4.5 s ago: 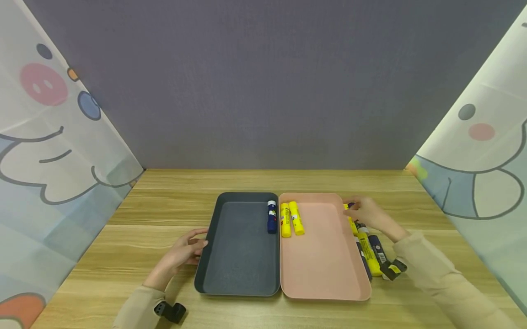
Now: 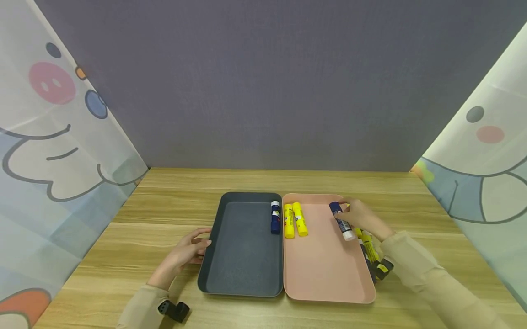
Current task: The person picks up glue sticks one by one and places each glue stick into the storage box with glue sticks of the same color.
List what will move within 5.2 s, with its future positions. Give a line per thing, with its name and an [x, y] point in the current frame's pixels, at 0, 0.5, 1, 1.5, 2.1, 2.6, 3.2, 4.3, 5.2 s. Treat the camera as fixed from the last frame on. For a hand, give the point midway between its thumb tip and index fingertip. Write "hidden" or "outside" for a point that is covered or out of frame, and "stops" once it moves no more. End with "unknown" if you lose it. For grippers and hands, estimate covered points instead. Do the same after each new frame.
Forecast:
navy glue stick with white base: [342, 221] [319, 216] [301, 214] [285, 212] [271, 212] [265, 212] [262, 215] stops
right hand: [340, 212] [316, 206] [297, 206] [280, 203] [266, 209] [260, 210] [257, 210] [260, 205] [281, 205]

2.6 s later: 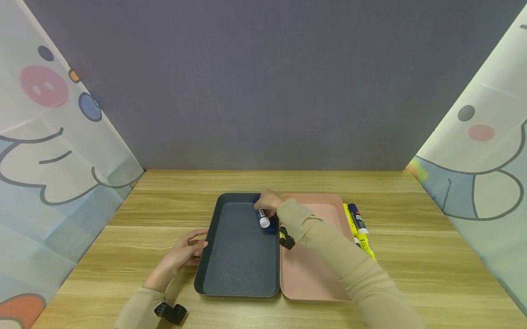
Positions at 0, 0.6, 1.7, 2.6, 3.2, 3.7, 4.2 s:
right hand: [256, 210] [253, 211] [256, 205] [277, 205] [302, 203] [323, 201] [343, 201]

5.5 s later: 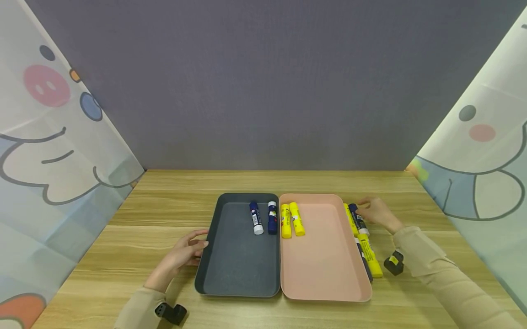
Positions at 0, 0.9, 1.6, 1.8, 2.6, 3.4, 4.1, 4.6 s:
navy glue stick with white base: [359, 219] [358, 219] [359, 219] [359, 219] [355, 211] [340, 204] [314, 201] [293, 203]
right hand: [362, 211] [362, 214] [363, 214] [362, 213] [359, 203] [341, 194] [311, 192] [289, 194]

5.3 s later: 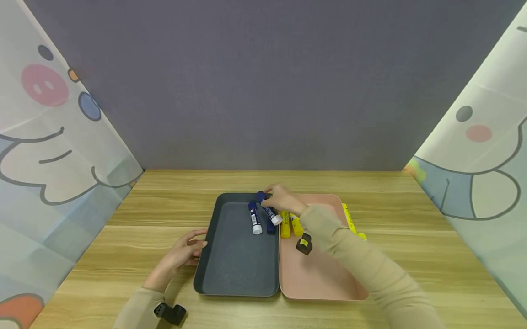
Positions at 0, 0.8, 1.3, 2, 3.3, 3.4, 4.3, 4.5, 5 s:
navy glue stick with white base: [269, 208] [244, 224] [235, 237] [213, 249] stops
right hand: [260, 201] [235, 218] [231, 226] [233, 227] [271, 211] [275, 210] [323, 205] [332, 208] [351, 217]

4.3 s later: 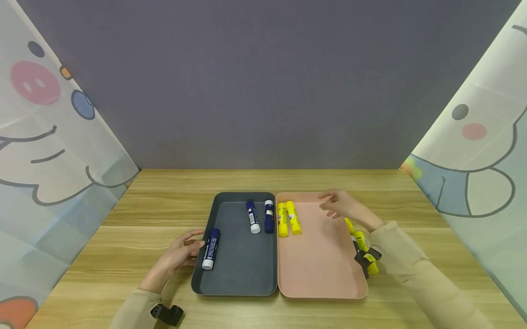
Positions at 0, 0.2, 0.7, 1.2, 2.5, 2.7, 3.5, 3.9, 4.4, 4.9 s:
yellow glue stick: [366, 251] [366, 251] [366, 251] [366, 251] [366, 253] [367, 252] [368, 252] [370, 243] [362, 231] [349, 223]
right hand: [321, 204] [331, 206] [349, 215] [363, 226] [369, 244] [369, 245] [370, 244] [372, 235] [364, 224] [349, 215]

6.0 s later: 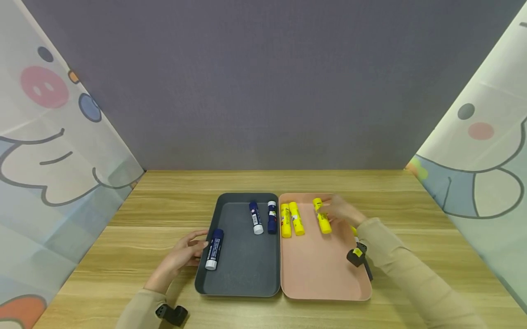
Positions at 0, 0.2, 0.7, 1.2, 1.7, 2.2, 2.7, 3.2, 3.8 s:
yellow glue stick: [322, 216] [320, 216] [318, 218] [305, 219] stops
right hand: [321, 208] [319, 209] [316, 210] [318, 210] [322, 209] [329, 207] [339, 206] [349, 207] [355, 211]

